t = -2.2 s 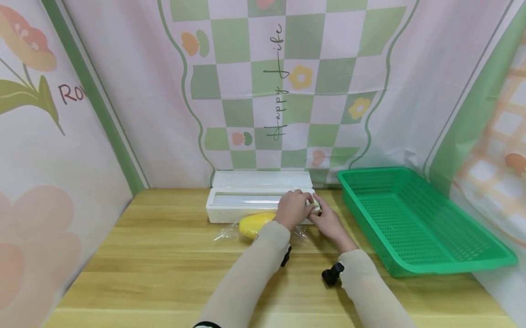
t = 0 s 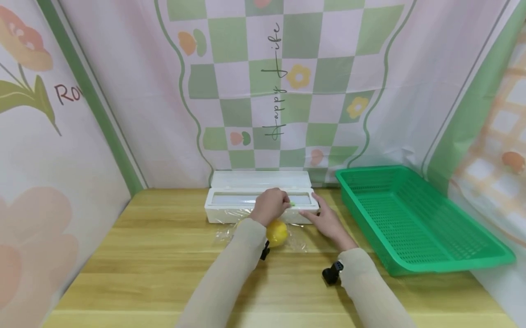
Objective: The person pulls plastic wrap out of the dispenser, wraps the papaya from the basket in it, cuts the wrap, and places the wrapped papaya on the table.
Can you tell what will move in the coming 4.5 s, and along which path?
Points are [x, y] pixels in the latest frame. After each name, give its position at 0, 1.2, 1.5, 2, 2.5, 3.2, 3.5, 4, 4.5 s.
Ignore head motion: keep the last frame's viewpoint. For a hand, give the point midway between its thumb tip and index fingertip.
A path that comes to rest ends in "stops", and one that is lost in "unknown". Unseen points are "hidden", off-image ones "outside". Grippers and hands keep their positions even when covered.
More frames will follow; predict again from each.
small green slide cutter: [292, 204] [268, 205] [266, 204] [260, 204] [244, 204] [234, 204] [229, 203] [217, 204] [214, 204]
left hand: [301, 205] [277, 205] [274, 205] [269, 206] [253, 205] [243, 205] [237, 205] [226, 205] [223, 205]

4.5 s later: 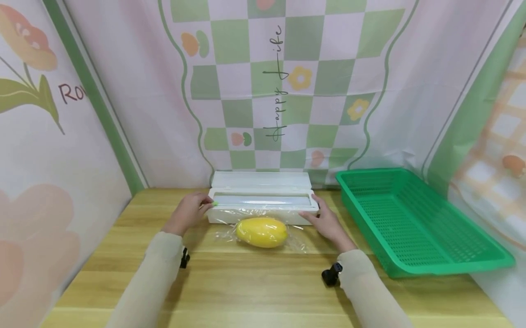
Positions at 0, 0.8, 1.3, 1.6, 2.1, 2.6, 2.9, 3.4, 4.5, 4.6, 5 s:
left hand: [224, 205] [221, 203] [249, 212] [263, 229] [264, 229] [267, 227] stops

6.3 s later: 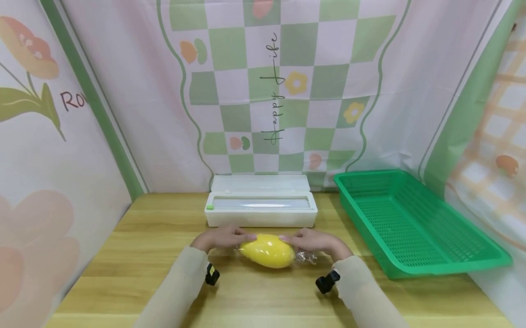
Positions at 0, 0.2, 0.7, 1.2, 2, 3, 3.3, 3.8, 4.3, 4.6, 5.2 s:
left hand: [265, 240] [266, 233] [271, 237] [273, 235] [278, 240] [283, 274] [286, 278] [280, 262] [281, 260] stops
right hand: [297, 243] [297, 243] [293, 234] [284, 229] [285, 236] [284, 237] [284, 238] [284, 237] [285, 234] [290, 247] [281, 250]

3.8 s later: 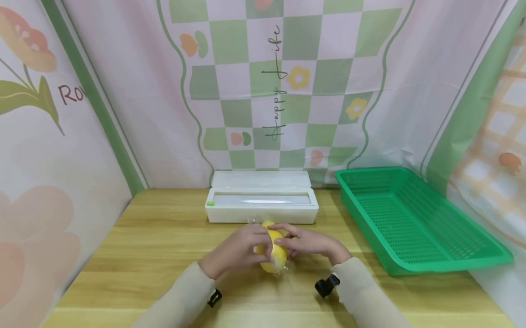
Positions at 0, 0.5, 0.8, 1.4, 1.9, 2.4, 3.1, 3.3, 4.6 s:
left hand: [281, 259] [282, 256] [282, 256] [280, 254] [280, 255] [282, 256] [281, 256] [280, 257] [276, 247]
right hand: [284, 234] [285, 231] [290, 244] [282, 247] [280, 244] [282, 240] [281, 239] [285, 240] [279, 241]

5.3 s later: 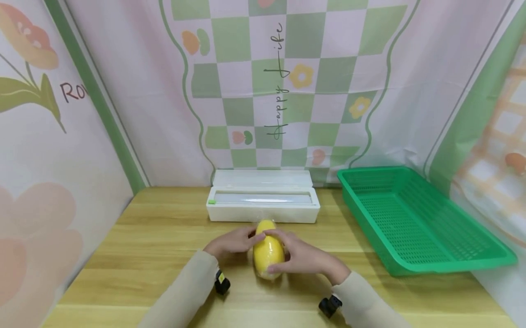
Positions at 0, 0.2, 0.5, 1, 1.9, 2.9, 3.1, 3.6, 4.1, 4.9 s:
left hand: [279, 232] [281, 236] [282, 236] [284, 228] [278, 224] [280, 238] [279, 240] [277, 236] [274, 235] [287, 247]
right hand: [277, 249] [276, 249] [277, 249] [278, 249] [277, 245] [287, 230] [292, 239] [288, 237] [296, 231] [294, 229]

